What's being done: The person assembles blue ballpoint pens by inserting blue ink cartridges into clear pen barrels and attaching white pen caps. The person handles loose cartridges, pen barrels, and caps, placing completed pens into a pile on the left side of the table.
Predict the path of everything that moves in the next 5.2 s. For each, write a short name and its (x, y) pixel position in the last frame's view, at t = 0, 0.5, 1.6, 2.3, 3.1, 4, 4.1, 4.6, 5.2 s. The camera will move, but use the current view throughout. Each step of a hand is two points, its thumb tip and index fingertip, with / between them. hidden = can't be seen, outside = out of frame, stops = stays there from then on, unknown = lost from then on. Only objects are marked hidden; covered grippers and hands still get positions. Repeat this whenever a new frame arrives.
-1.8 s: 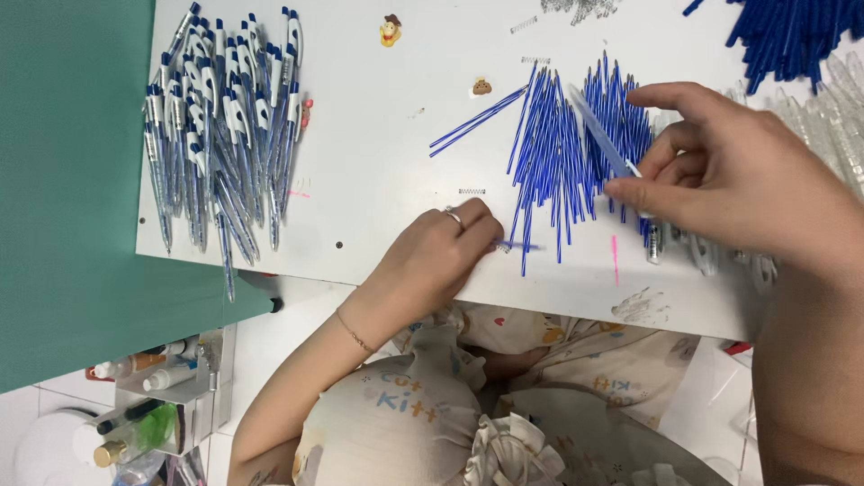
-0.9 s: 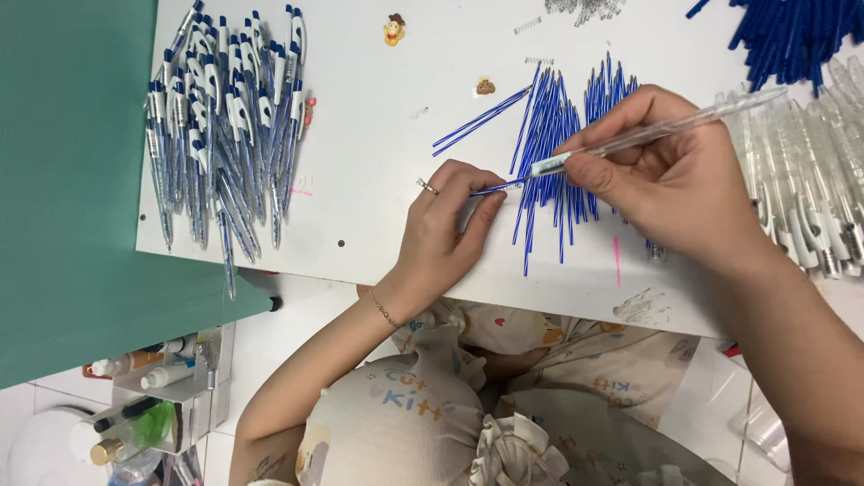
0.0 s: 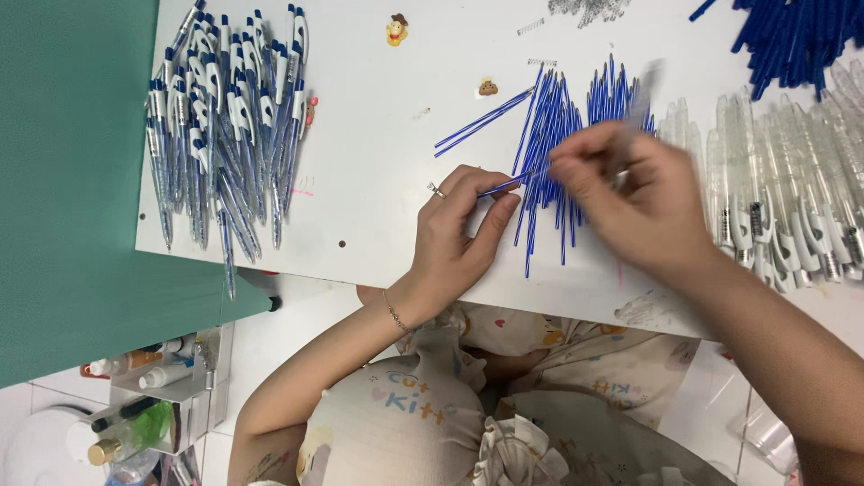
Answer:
clear pen barrel with white clip: (635, 124) (655, 144) (674, 114) (657, 93) (739, 62) (730, 92) (717, 102) (692, 116) (688, 127)
thin blue ink cartridge: (491, 189) (499, 191) (522, 183) (597, 115) (756, 55) (774, 90) (757, 100) (736, 117) (732, 123)
dark blue pen plunger: hidden hidden hidden hidden hidden (535, 112) (528, 111) (531, 115) (552, 133)
left hand: (512, 198)/(511, 183) (509, 198)/(515, 185) (530, 215)/(513, 185) (542, 267)/(487, 188) (536, 176)/(545, 150) (506, 115)/(504, 88) (496, 116)/(494, 92) (513, 127)/(510, 107) (511, 138)/(516, 133)
right hand: (563, 167)/(557, 158) (576, 164)/(573, 161) (624, 121)/(581, 132) (669, 73)/(669, 105) (744, 44)/(713, 54) (705, 90)/(685, 84) (685, 103)/(668, 95) (670, 119)/(654, 105) (673, 129)/(646, 117)

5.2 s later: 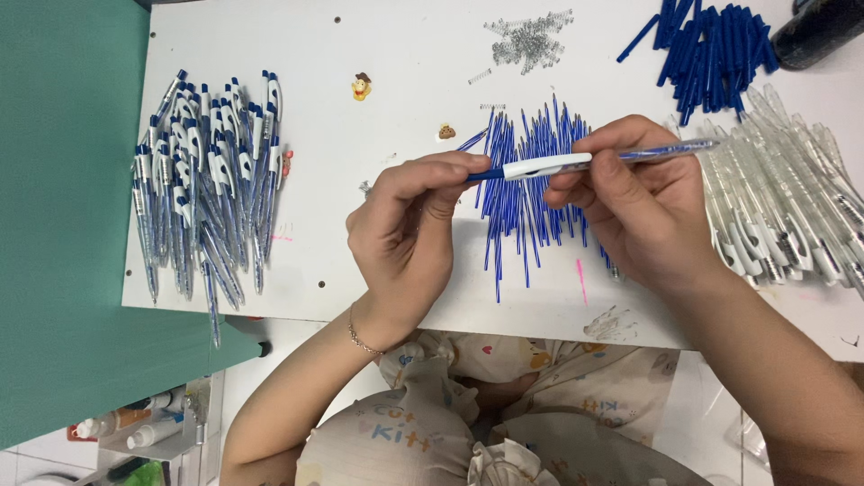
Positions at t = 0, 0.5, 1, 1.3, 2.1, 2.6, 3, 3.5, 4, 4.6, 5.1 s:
clear pen barrel with white clip: (610, 158) (578, 149) (605, 133) (540, 127) (582, 182) (591, 186) (580, 173) (551, 153) hidden hidden hidden
dark blue pen plunger: (486, 174) (537, 132) (580, 46) outside hidden hidden (574, 111) (530, 89) hidden hidden hidden
left hand: (452, 181)/(455, 176) (508, 135)/(526, 112) (580, 53)/(590, 11) outside (589, 124)/(648, 66) (592, 124)/(666, 81) (559, 144)/(601, 77) (549, 168)/(541, 49) (183, 186)/(174, 155) (328, 185)/(341, 160) (400, 197)/(401, 194)
right hand: (597, 161)/(576, 152) (594, 148)/(568, 159) (615, 155)/(548, 108) (594, 214)/(559, 149) (576, 206)/(560, 214) (578, 223)/(577, 234) (584, 219)/(559, 244) (571, 217)/(535, 237) (508, 219)/(499, 203) (491, 260)/(468, 243) (520, 267)/(486, 270)

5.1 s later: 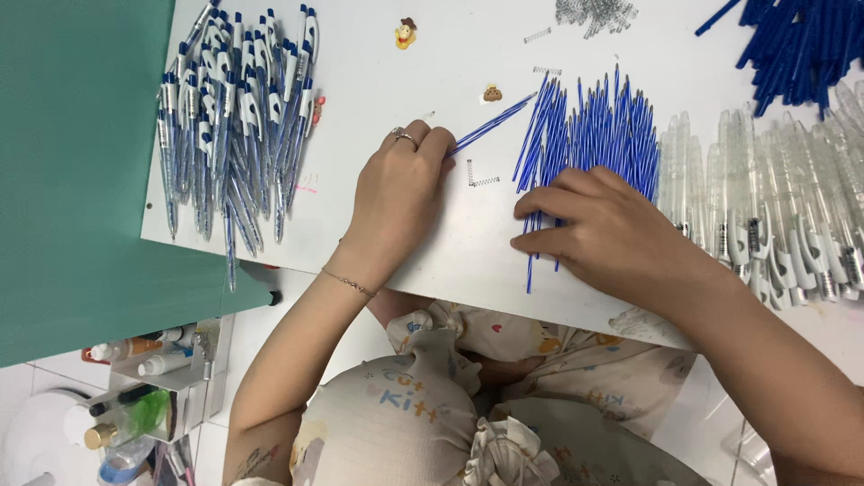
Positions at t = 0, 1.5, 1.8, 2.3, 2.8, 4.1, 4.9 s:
thin blue ink cartridge: (483, 128) hidden (627, 199) (629, 172) (625, 181) (805, 316) (782, 317)
small metal spring: (487, 181) hidden (492, 179) (523, 179) hidden (832, 291) (750, 278)
clear pen barrel with white clip: hidden hidden hidden hidden hidden (687, 198) (695, 171)
left hand: (436, 158)/(439, 155) (499, 195)/(508, 175) (445, 181)/(466, 183) (502, 181)/(510, 184) (511, 186)/(518, 195) (674, 204)/(685, 221) (737, 192)/(741, 205)
right hand: (554, 247)/(517, 246) (568, 169)/(546, 164) (576, 176)/(569, 141) (589, 167)/(584, 170) (572, 191)/(570, 180) (759, 344)/(765, 339) (803, 334)/(808, 333)

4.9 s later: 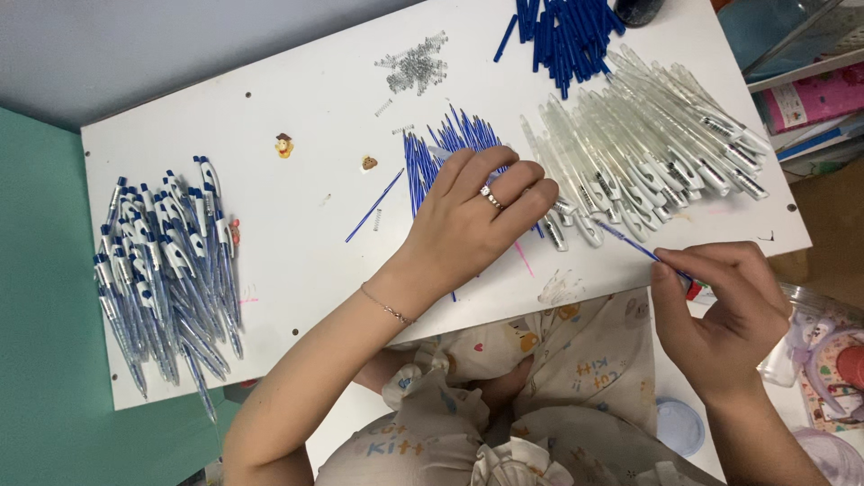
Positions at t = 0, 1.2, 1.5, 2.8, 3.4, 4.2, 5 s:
thin blue ink cartridge: (644, 250) (559, 225) hidden hidden hidden hidden hidden
clear pen barrel with white clip: (502, 177) (429, 221) (444, 226) (353, 204) (371, 216) (390, 203) (430, 186)
dark blue pen plunger: hidden hidden hidden (395, 143) (436, 145) (433, 157) (452, 116)
left hand: (538, 180)/(543, 188) (463, 211)/(472, 219) (452, 242)/(459, 212) (338, 224)/(362, 173) (350, 235)/(374, 185) (365, 213)/(400, 168) (400, 199)/(440, 146)
right hand: (664, 256)/(664, 254) (604, 222)/(599, 220) (510, 210)/(492, 129) (377, 149)/(377, 151) (436, 148)/(381, 107) (438, 144)/(356, 82) (444, 124)/(395, 24)

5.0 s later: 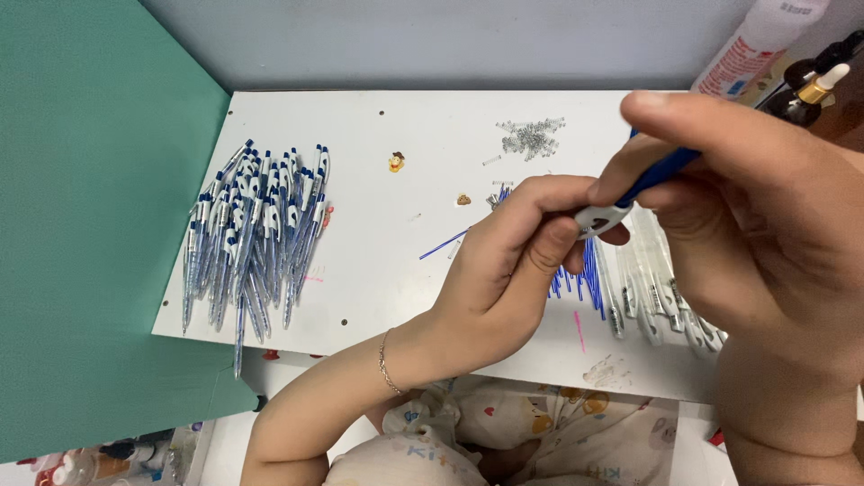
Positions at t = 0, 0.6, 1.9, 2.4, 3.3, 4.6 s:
clear pen barrel with white clip: (590, 223) (593, 224) (575, 240) (570, 256) (569, 265) hidden
dark blue pen plunger: (659, 173) (646, 184) (608, 177) (671, 209) hidden hidden
left hand: (565, 225)/(606, 196) (570, 228)/(607, 196) (558, 250)/(595, 213) (530, 290)/(545, 250) (524, 299)/(547, 256) (262, 246)/(252, 228)
right hand: (652, 176)/(640, 99) (637, 182)/(618, 128) (612, 167)/(577, 150) (679, 205)/(645, 182) (672, 226)/(630, 201) (609, 201)/(585, 152)

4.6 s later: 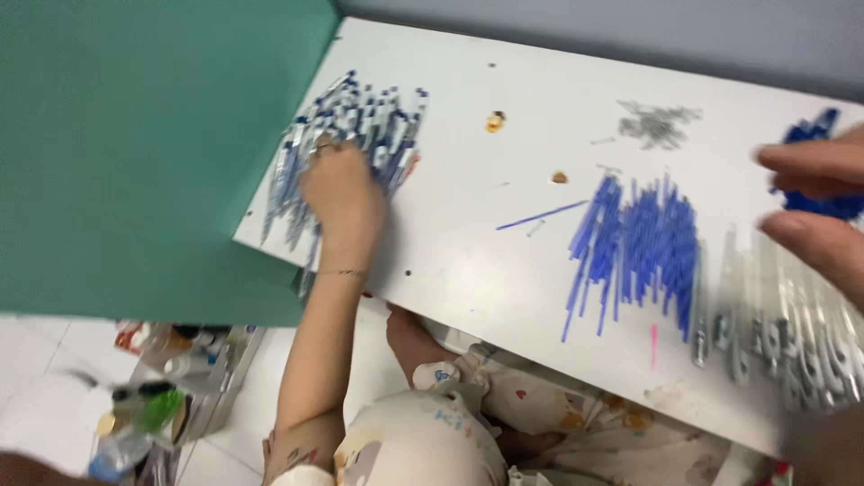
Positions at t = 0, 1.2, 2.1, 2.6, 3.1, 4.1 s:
thin blue ink cartridge: (541, 215) (547, 204) (728, 88) (629, 150) (590, 210) (661, 133)
dark blue pen plunger: hidden hidden hidden hidden (786, 270) (808, 164)
left hand: (355, 179)/(350, 159) (488, 213)/(507, 211) (670, 126)/(693, 122) (618, 208)/(615, 204) (542, 240)/(536, 238) (637, 171)/(647, 189)
right hand: (773, 220)/(757, 157) (809, 208)/(803, 170) outside (843, 150)/(833, 122) (745, 230)/(750, 235) (823, 172)/(833, 171)

